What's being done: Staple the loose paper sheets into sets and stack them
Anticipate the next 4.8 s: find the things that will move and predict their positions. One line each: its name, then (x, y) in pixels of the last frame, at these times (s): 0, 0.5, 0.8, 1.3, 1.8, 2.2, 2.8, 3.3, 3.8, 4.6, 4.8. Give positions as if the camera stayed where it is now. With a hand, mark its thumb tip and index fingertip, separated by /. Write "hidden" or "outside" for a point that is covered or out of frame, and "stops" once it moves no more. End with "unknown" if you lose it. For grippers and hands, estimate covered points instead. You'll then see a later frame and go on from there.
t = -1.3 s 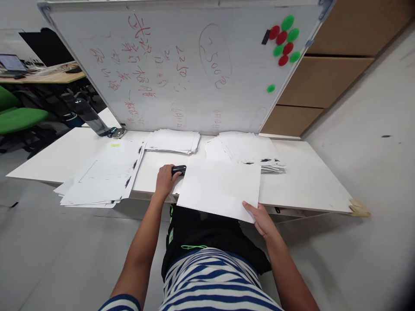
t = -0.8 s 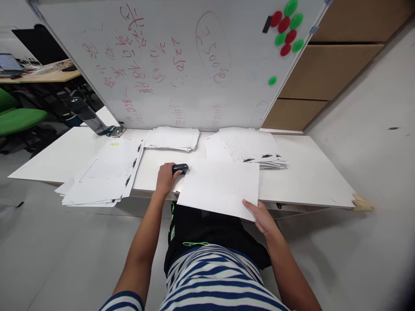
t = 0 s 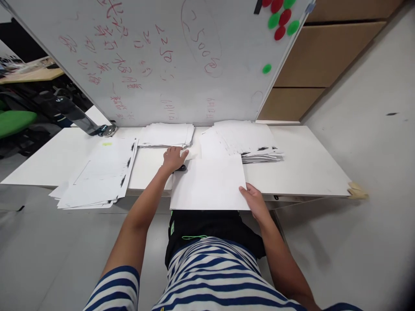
set of white paper sheets: (209, 181) (210, 179) (211, 179) (209, 181) (214, 184) (226, 172) (175, 159) (109, 147) (106, 158) (102, 172) (101, 171)
left hand: (186, 150)/(183, 149) (187, 152)/(183, 152) (189, 153)/(185, 151) (181, 147)/(180, 147) (182, 169)/(172, 154) (182, 166)/(174, 157) (176, 202)/(180, 194) (109, 185)/(111, 184) unknown
right hand: (239, 185)/(236, 183) (238, 173)/(237, 172) (238, 175)/(239, 175) (237, 176)/(238, 177) (244, 175)/(251, 182) (266, 172)/(270, 177) (188, 190)/(188, 186) (196, 185)/(195, 174) (209, 174)/(208, 170) stops

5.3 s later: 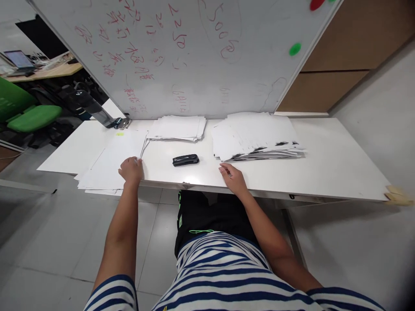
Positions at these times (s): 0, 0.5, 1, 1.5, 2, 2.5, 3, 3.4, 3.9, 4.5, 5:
black stapler: (185, 160) (195, 156) (194, 154) (194, 154) (194, 154) (192, 154) (188, 155) (181, 164) stops
set of white paper sheets: (254, 136) (254, 136) (252, 132) (251, 134) (250, 134) (248, 134) (259, 127) (269, 127) (240, 132) (237, 128) (226, 126)
left hand: (141, 160)/(139, 158) (200, 158)/(196, 150) (200, 156)/(197, 148) (199, 156)/(197, 148) (199, 156)/(197, 148) (198, 155)/(195, 148) (199, 154)/(192, 144) (210, 156)/(206, 153) (208, 157)/(201, 164) (206, 158)/(201, 159) (200, 155)/(198, 153)
right hand: (221, 169)/(219, 165) (234, 160)/(233, 146) (243, 148)/(242, 145) (236, 154)/(237, 149) (238, 152)/(234, 152) (239, 151)/(241, 159) (288, 155)/(283, 160) (322, 141)/(307, 156) (298, 292)/(266, 243) (304, 233)/(271, 192) (248, 151)/(246, 149)

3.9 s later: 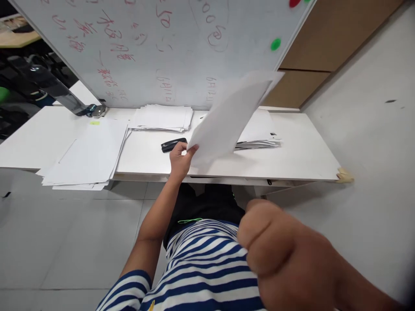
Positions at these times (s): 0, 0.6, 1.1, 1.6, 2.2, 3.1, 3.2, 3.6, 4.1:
set of white paper sheets: (227, 121) (224, 117) (214, 115) (213, 132) (217, 126) (204, 127) (198, 123) (231, 147) (233, 161)
left hand: (196, 146)/(190, 153) (194, 147)/(189, 148) (188, 143)/(185, 143) (191, 151)/(185, 149) (191, 149)/(189, 145) (186, 151)/(186, 152) (188, 151)/(188, 150) (196, 153)/(191, 145) (177, 147)/(174, 142)
right hand: (279, 243)/(251, 214) (282, 199)/(255, 170) (234, 140)/(232, 138) (231, 145)/(231, 146) (229, 146)/(227, 146) (226, 159)/(234, 151) (227, 166)/(235, 157) (239, 172)/(240, 167) (257, 172)/(256, 170)

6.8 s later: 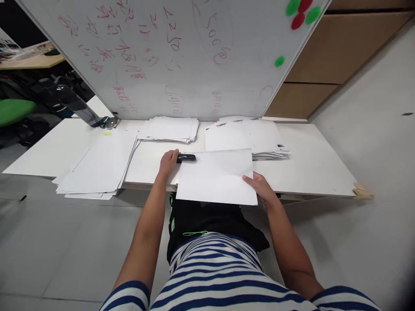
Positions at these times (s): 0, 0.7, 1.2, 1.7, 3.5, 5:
set of white paper sheets: (217, 177) (252, 174) (242, 171) (206, 136) (100, 164) (98, 166)
left hand: (176, 151)/(180, 156) (177, 150)/(181, 157) (176, 149)/(180, 155) (183, 189)/(186, 170) (84, 179)/(34, 181) (211, 169)/(206, 157)
right hand: (241, 176)/(239, 173) (278, 181)/(279, 182) (270, 177)/(269, 175) (193, 180)/(189, 173) (224, 169)/(224, 163) (222, 155)/(218, 153)

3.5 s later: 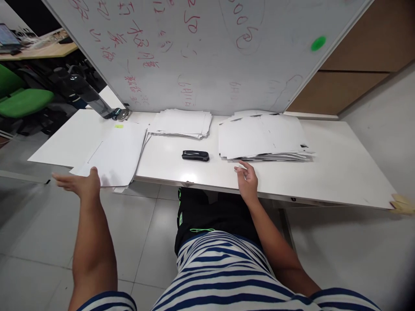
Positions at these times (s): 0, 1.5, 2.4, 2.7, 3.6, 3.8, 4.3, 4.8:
set of white paper sheets: (261, 136) (261, 136) (285, 136) (285, 137) (283, 137) (282, 136) (269, 140) (324, 151)
left hand: (99, 170)/(55, 170) (225, 166)/(220, 154) (225, 153)/(229, 147) (230, 156)/(230, 155) (231, 157)/(234, 154) (231, 155)/(233, 154) (231, 154)/(231, 157) (219, 145)/(200, 123)
right hand: (239, 168)/(240, 162) (238, 153)/(233, 150) (247, 149)/(243, 140) (246, 149)/(243, 140) (247, 149)/(243, 140) (245, 149)/(241, 141) (238, 158)/(231, 147) (293, 148)/(289, 143)

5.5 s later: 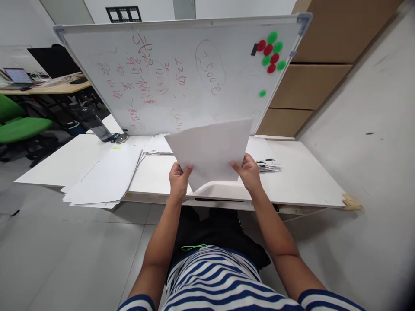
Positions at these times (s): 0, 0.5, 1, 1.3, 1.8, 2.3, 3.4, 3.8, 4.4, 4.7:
set of white paper sheets: (211, 153) (212, 159) (209, 161) (197, 144) (233, 172) (229, 186) (218, 193) (220, 196) (216, 193) (215, 193)
left hand: (192, 165)/(188, 164) (197, 170)/(198, 167) (198, 172)/(197, 171) (194, 168)/(192, 165) (200, 176)/(197, 169) (189, 173)/(187, 165) (191, 173)/(188, 167) (186, 167)/(186, 170) (184, 168)/(182, 173) (181, 160)/(182, 168)
right hand: (231, 162)/(234, 155) (229, 167)/(226, 166) (229, 173)/(226, 170) (233, 180)/(231, 177) (249, 190)/(249, 188) (257, 196)/(255, 193) (246, 197)/(243, 194) (249, 200)/(245, 196) (245, 199)/(242, 196) (242, 198)/(239, 195)

